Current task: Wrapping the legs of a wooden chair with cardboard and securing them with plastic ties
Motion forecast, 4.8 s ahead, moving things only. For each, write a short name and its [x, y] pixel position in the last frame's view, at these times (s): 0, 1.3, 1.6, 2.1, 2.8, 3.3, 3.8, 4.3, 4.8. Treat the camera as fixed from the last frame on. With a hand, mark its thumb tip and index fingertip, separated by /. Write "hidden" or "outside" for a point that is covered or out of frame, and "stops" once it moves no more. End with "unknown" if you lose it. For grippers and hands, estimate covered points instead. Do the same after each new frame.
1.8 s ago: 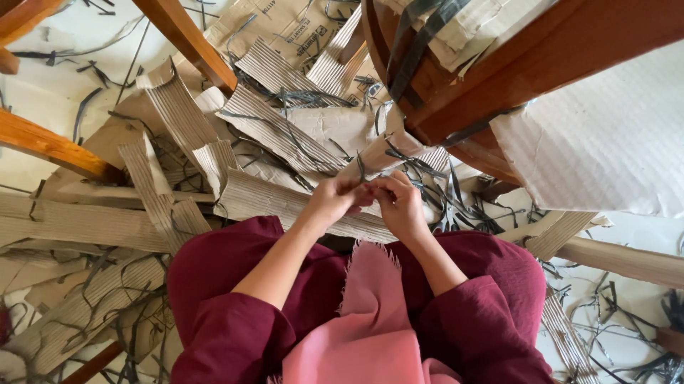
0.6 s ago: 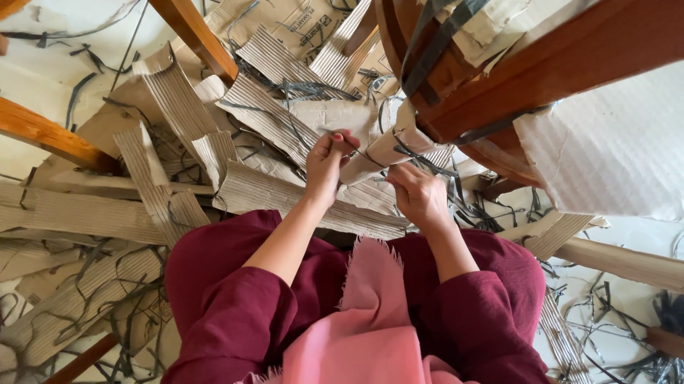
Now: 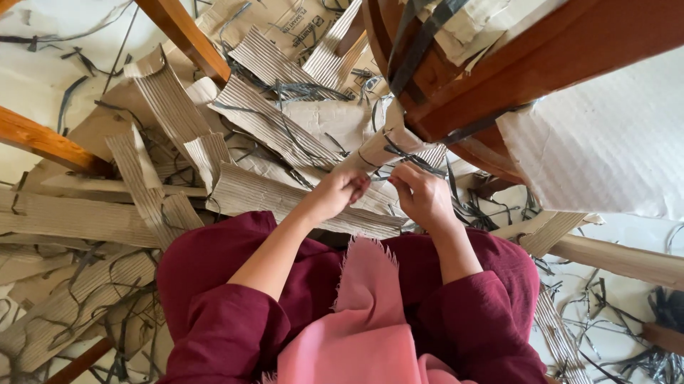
black plastic tie: [374, 175] [379, 167] [382, 176] [376, 169] [373, 171] [369, 167] stops
left hand: [357, 185]/[363, 194] [375, 179]/[381, 170] [382, 181]/[382, 173] [378, 175]/[382, 170] [373, 178]/[371, 177] [366, 164]/[369, 162] [370, 180]/[366, 155] [365, 167]/[347, 146] [373, 176]/[351, 159]
right hand: [389, 179]/[391, 181] [387, 177]/[388, 175] [385, 192]/[379, 190] [385, 186]/[377, 181] [388, 177]/[381, 177] [383, 176]/[378, 176] [381, 171]/[376, 172] [379, 170]/[375, 173] [377, 175]/[376, 175]

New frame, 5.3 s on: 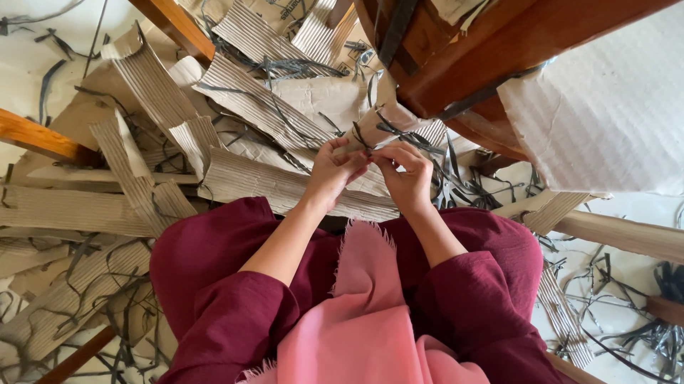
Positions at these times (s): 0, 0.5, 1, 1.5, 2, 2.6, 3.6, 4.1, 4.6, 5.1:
black plastic tie: [363, 146] [364, 146] [359, 150] [336, 167] [334, 161] [335, 158] [369, 156] [371, 158] [372, 158] [363, 154]
left hand: [367, 154]/[348, 140] [347, 150]/[335, 152] [338, 211]/[337, 208] [340, 213]/[336, 212] [350, 224]/[340, 210] [332, 210]/[324, 200] [309, 183]/[305, 178] [324, 156]/[321, 144] [333, 154]/[331, 131] [322, 154]/[330, 143]
right hand: [372, 154]/[372, 154] [385, 146]/[386, 149] [380, 186]/[383, 189] [317, 167]/[309, 152] [307, 159]/[303, 143] [309, 153]/[308, 144] [453, 165]/[449, 164] [454, 147]/[450, 145] [406, 148]/[403, 147] [388, 149]/[384, 150]

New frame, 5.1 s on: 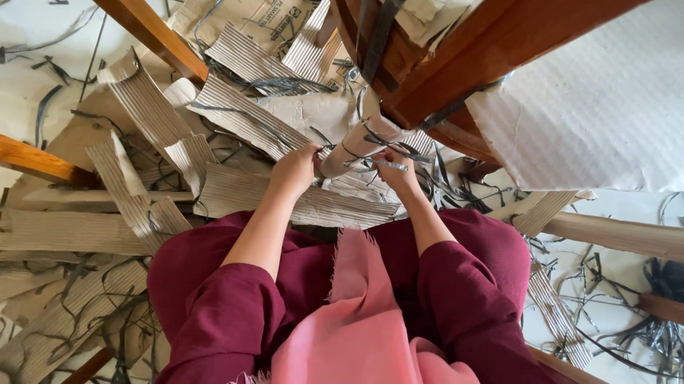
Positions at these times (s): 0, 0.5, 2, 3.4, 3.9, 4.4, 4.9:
black plastic tie: [353, 162] [333, 170] [330, 168] [328, 171] [332, 171] stops
left hand: [313, 163]/[320, 152] [315, 187]/[316, 197] [331, 180]/[327, 165] [313, 162]/[318, 167] [313, 161]/[321, 172] [336, 175]/[336, 179] [339, 174]/[339, 171]
right hand: [377, 156]/[373, 157] [351, 176]/[347, 172] [333, 180]/[331, 179] [341, 183]/[340, 178] [352, 170]/[353, 170] [357, 160]/[360, 162] [354, 165]/[358, 168]

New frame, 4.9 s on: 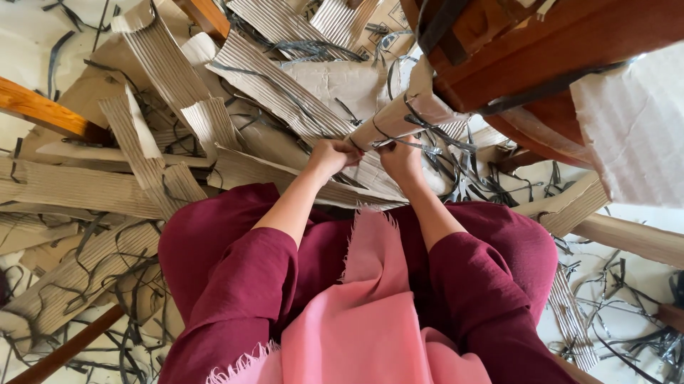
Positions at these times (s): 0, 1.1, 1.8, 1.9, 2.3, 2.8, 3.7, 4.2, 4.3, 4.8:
left hand: [362, 154]/[362, 150] [366, 159]/[359, 151] [361, 162]/[353, 155] [360, 162]/[354, 154] [357, 163]/[354, 156] [359, 157]/[356, 156] [357, 159]/[349, 159] [357, 165]/[357, 157] stops
right hand: [379, 145]/[383, 149] [368, 159]/[371, 153] [361, 161]/[362, 153] [357, 162]/[361, 154] [356, 160]/[361, 158] [354, 160]/[358, 156] [358, 161]/[358, 159] [360, 161]/[361, 160] [360, 162]/[362, 159] [360, 160]/[368, 160]

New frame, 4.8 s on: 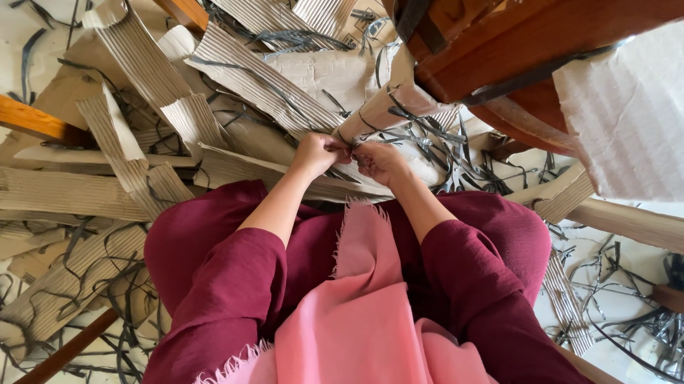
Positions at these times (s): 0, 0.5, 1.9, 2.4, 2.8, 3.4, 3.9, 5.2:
wooden chair partly wrapped in cardboard: [502, 49] [502, 49] [502, 49] [502, 49] [502, 49] [502, 49] [526, 2] [659, 72]
black plastic tie: [351, 147] [351, 144] [353, 147] [350, 140] [349, 138] [345, 128] [356, 124] [363, 185]
left hand: [350, 156]/[350, 146] [350, 154]/[350, 149] [343, 150]/[343, 149] [335, 137]/[338, 136] [336, 136]/[339, 134] [346, 140]/[340, 116] [352, 135]/[353, 120] [370, 182]/[361, 180]
right hand: [352, 151]/[360, 150] [350, 151]/[359, 151] [357, 160]/[356, 154] [367, 151]/[365, 145] [367, 147]/[365, 144] [348, 138]/[364, 124] [348, 127]/[348, 113] [349, 178]/[356, 156]

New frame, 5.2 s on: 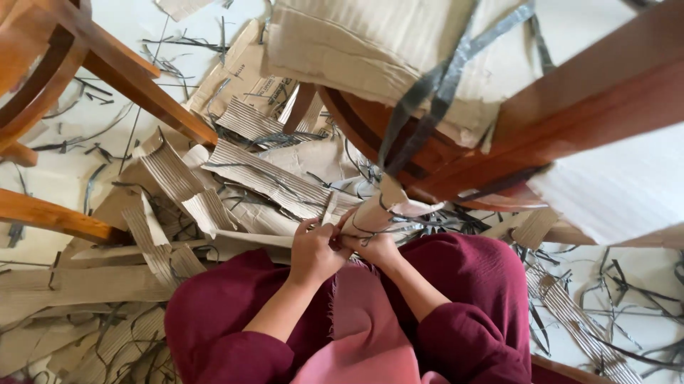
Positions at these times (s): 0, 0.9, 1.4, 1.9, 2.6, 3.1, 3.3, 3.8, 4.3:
wooden chair partly wrapped in cardboard: [449, 123] [416, 71] [381, 48] [403, 51] [469, 28] [503, 15] [514, 14] outside outside
left hand: [344, 236]/[336, 236] [318, 94]/[317, 83] [300, 99]/[298, 93] [304, 127]/[297, 109] [327, 125]/[314, 107] [334, 118]/[319, 96] [334, 116]/[323, 96] [339, 108]/[334, 88] [353, 107]/[347, 78]
right hand: [329, 236]/[335, 218] [341, 231]/[339, 231] [329, 233]/[335, 230] [363, 235]/[371, 226] [417, 204]/[429, 197] [425, 201]/[438, 192] [458, 177]/[490, 173] [478, 177]/[503, 176] [504, 172]/[528, 171]

